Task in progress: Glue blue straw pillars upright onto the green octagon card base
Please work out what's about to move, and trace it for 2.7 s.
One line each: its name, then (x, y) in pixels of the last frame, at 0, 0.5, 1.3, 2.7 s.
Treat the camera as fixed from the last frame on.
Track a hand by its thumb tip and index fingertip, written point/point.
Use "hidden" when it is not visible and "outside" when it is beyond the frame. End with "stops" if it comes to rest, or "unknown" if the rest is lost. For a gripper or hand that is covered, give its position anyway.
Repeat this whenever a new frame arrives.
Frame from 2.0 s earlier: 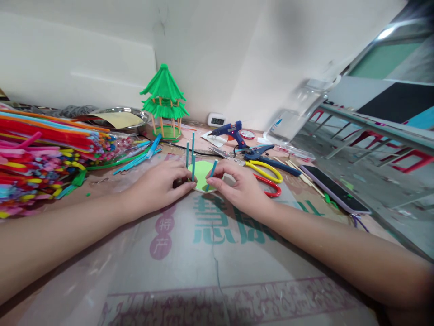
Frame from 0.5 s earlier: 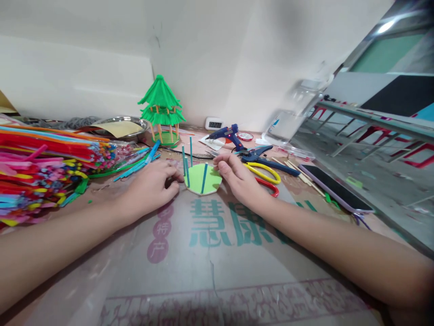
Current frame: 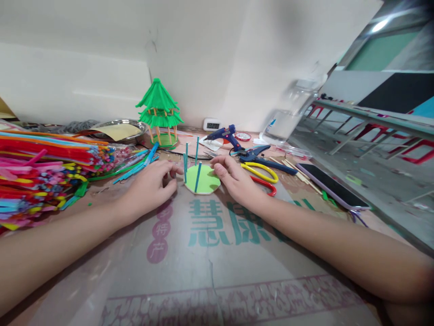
left hand: (177, 180)/(181, 177) (185, 180)/(179, 184) (189, 185)/(184, 188) (189, 186)/(183, 190)
right hand: (213, 164)/(211, 165) (214, 164)/(211, 165) (203, 181)/(204, 181) (199, 187)/(204, 186)

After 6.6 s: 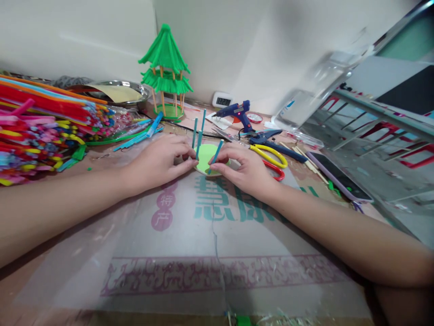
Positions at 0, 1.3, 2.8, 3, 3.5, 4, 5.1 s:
right hand: (209, 165)/(214, 168) (219, 165)/(210, 141) (208, 166)/(211, 167) (208, 167)/(211, 169) (208, 167)/(211, 169) (207, 168)/(209, 170) (206, 169)/(208, 172)

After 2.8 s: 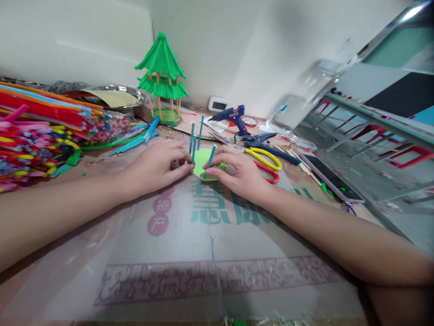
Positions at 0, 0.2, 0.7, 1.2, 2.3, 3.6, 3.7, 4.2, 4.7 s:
right hand: (204, 170)/(207, 171) (204, 170)/(207, 172) (204, 171)/(207, 173) (203, 172)/(205, 173) (203, 173)/(205, 175) (211, 171)/(203, 144) (210, 171)/(205, 140) (204, 172)/(204, 172) (202, 174)/(203, 175)

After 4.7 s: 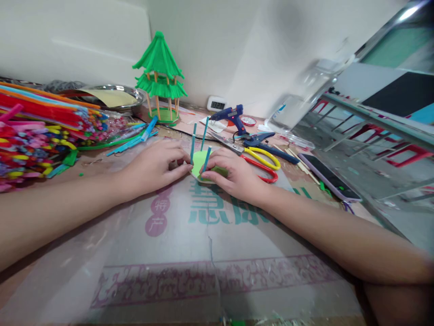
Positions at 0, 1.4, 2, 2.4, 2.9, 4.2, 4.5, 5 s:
right hand: (200, 174)/(202, 175) (207, 172)/(202, 141) (205, 174)/(200, 161) (203, 172)/(204, 168) (203, 173)/(204, 168) (204, 171)/(203, 167) (203, 172)/(204, 171) (202, 172)/(209, 175)

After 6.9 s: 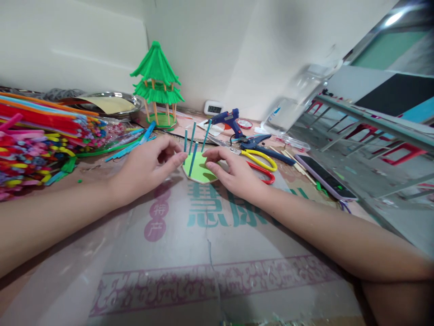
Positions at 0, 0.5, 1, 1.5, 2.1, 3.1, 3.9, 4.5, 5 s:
left hand: (187, 155)/(180, 157) (187, 161)/(181, 165) (188, 164)/(180, 168) (188, 167)/(181, 170) (187, 167)/(178, 172) (193, 178)/(186, 177) (182, 150)/(175, 148) (184, 157)/(179, 161) (183, 161)/(179, 163)
right hand: (207, 164)/(203, 158) (207, 163)/(202, 157) (212, 159)/(206, 165) (215, 152)/(212, 154) (212, 156)/(208, 155) (208, 163)/(203, 161) stops

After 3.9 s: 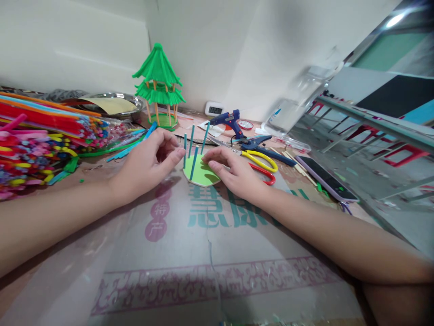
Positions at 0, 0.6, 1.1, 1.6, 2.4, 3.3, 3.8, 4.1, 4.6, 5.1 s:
dark blue hot glue gun: (229, 119) (229, 119) (229, 119) (229, 119) (229, 119) (229, 119) (229, 119) (229, 119) (227, 119) (240, 107)
left hand: (183, 150)/(177, 149) (185, 157)/(180, 162) (184, 161)/(180, 164) (184, 161)/(181, 163) (189, 170)/(179, 172) (179, 161)/(180, 168) (174, 159)/(181, 163) (187, 165)/(176, 170) stops
right hand: (208, 163)/(205, 160) (209, 163)/(205, 161) (209, 163)/(205, 161) (209, 165)/(204, 161) (209, 165)/(205, 162) (209, 165)/(205, 163) (211, 161)/(208, 157) (232, 143)/(228, 145) (236, 133)/(236, 125) (233, 121)/(235, 121)

